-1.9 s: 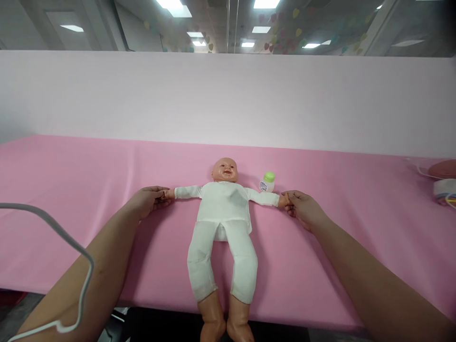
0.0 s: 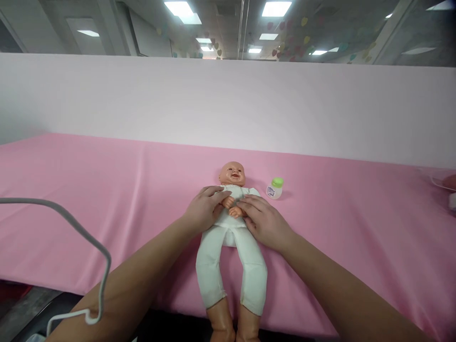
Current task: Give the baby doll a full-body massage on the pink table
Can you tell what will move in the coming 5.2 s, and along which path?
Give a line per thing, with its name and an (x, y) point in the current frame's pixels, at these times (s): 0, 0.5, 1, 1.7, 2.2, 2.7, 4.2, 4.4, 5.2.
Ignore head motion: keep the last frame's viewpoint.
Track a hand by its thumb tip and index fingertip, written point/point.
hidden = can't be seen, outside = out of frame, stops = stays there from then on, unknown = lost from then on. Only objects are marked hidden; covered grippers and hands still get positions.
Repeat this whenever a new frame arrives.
left hand: (221, 203)/(231, 194) (191, 182)/(189, 181) (194, 180)/(191, 178) (219, 207)/(225, 198) (190, 182)/(189, 182) (192, 181)/(190, 181) (187, 183)/(185, 187) (190, 181)/(188, 183) (221, 204)/(226, 194)
right hand: (248, 215)/(235, 206) (282, 187)/(287, 185) (279, 189)/(287, 182) (248, 215)/(235, 211) (284, 189)/(293, 184) (286, 190)/(296, 184) (281, 198)/(286, 198) unknown

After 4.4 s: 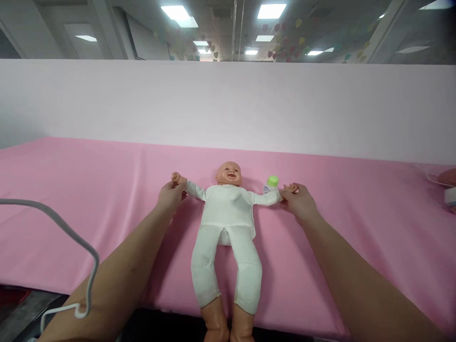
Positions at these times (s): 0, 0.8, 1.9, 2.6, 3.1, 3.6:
left hand: (187, 182)/(185, 184) (217, 204)/(222, 194) (192, 182)/(191, 183) (215, 203)/(219, 195) (187, 180)/(184, 183) (187, 181)/(184, 184)

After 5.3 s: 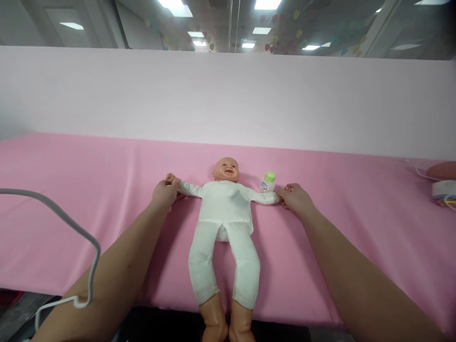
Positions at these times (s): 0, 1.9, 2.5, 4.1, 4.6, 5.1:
left hand: (181, 180)/(177, 182) (178, 194)/(168, 182) (213, 334)/(218, 304) (166, 314)/(162, 278) (191, 304)/(189, 267) (216, 239)/(215, 214)

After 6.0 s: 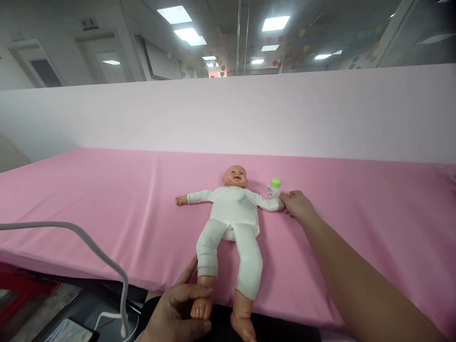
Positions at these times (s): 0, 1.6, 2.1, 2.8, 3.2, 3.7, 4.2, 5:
left hand: (209, 330)/(209, 294) (204, 326)/(203, 294) (203, 307)/(205, 280) (229, 249)/(232, 229) (212, 302)/(210, 277) (210, 311)/(208, 286) (227, 256)/(228, 241) (213, 306)/(214, 280)

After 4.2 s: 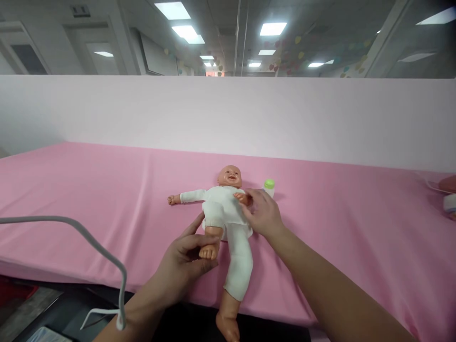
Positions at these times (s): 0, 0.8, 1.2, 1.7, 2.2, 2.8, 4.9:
left hand: (220, 258)/(221, 241) (204, 310)/(205, 282) (210, 318)/(209, 289) (213, 265)/(216, 250) (223, 241)/(226, 225) (208, 316)/(211, 294) (198, 324)/(205, 300)
right hand: (243, 203)/(242, 192) (270, 191)/(277, 181) (274, 199)/(281, 201) (244, 201)/(245, 192) (235, 209)/(231, 202) (278, 197)/(282, 192) (277, 195)/(282, 193)

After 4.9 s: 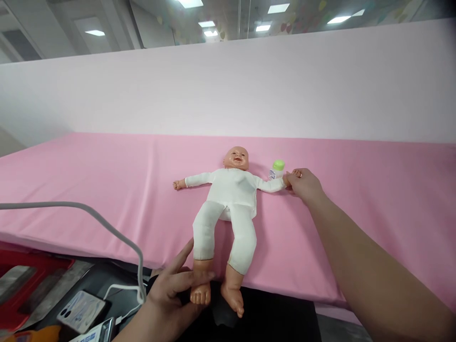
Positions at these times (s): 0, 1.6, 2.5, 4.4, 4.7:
baby doll in white outfit: (229, 202) (239, 207) stops
left hand: (207, 297)/(212, 277) (208, 309)/(222, 285) (185, 203)/(175, 187) (222, 181)/(221, 167) (201, 170)/(198, 172)

